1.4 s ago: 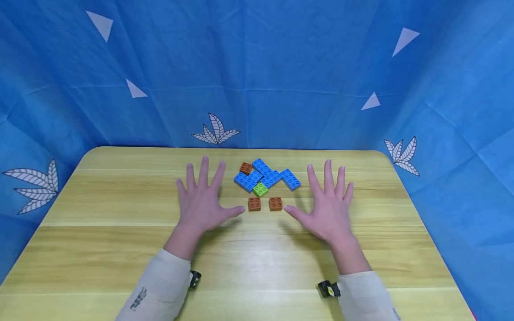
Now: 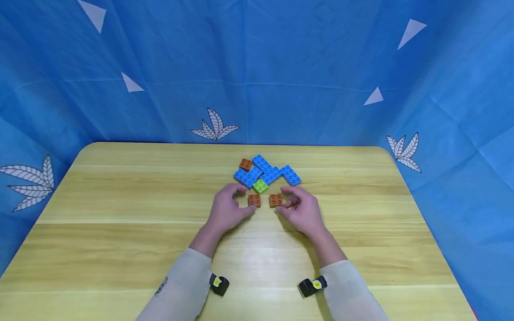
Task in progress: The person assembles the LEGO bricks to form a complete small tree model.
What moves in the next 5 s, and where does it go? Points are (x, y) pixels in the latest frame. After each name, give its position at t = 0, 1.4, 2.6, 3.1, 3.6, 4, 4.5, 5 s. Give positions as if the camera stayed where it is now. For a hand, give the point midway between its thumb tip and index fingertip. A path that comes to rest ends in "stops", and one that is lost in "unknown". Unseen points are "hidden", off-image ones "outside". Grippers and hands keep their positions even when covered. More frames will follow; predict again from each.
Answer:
brown square brick: (275, 201) (267, 197) (257, 196) stops
right hand: (281, 198) (270, 197) (262, 197) stops

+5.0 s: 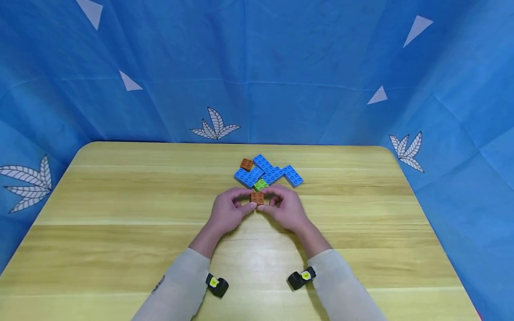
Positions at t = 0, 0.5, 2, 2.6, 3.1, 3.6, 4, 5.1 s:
brown square brick: (247, 164) (247, 164) (247, 164) (247, 164) (248, 164) (242, 167) (240, 167) (233, 166)
left hand: (256, 197) (252, 192) (240, 160) (244, 162) (244, 164) (240, 166) (239, 168) (233, 168)

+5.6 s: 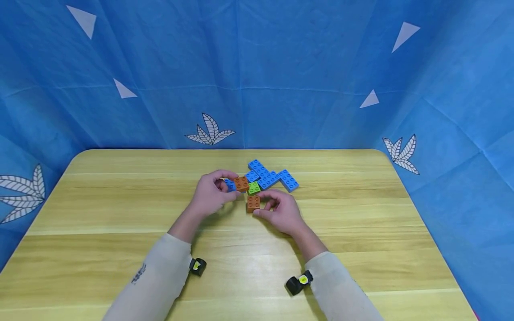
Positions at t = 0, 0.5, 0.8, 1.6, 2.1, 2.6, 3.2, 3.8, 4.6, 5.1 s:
brown square brick: (241, 184) (251, 195) (252, 198) stops
left hand: (241, 185) (249, 196) (251, 199) (255, 199) (255, 200) (255, 201) (247, 196) (231, 181) stops

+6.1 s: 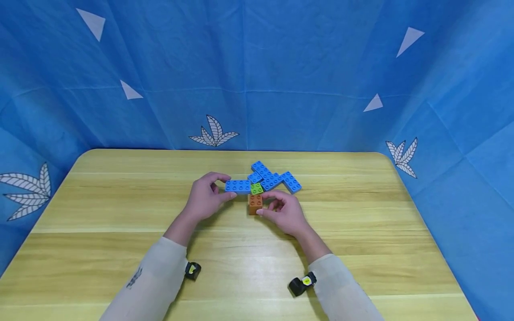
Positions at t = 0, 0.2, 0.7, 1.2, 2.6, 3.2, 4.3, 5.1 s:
long blue brick: (238, 186) (240, 188) (241, 193) stops
left hand: (235, 185) (236, 187) (236, 193) (238, 197) (240, 198) (246, 197) stops

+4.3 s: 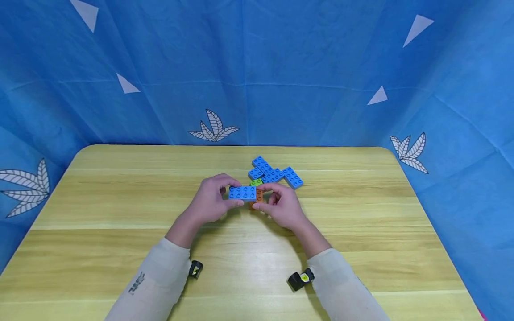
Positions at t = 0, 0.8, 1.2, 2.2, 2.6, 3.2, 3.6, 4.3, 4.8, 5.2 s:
long blue brick: (292, 177) (292, 177) (292, 177) (292, 177) (292, 177) (292, 177) (293, 177) (292, 174) (280, 183) (275, 191)
right hand: (257, 197) (255, 194) (254, 194) (255, 193) (278, 181) (295, 178) (295, 180) (296, 178) (285, 186) (280, 192)

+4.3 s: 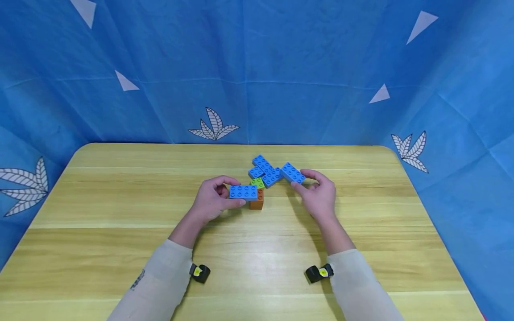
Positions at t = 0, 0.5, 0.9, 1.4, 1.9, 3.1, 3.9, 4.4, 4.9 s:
long blue brick: (293, 174) (281, 183) (276, 191) stops
left hand: (244, 192) (244, 192) (245, 192) (248, 192) (258, 191) (265, 192) stops
right hand: (297, 177) (286, 185) (280, 191) (280, 191) (279, 192) stops

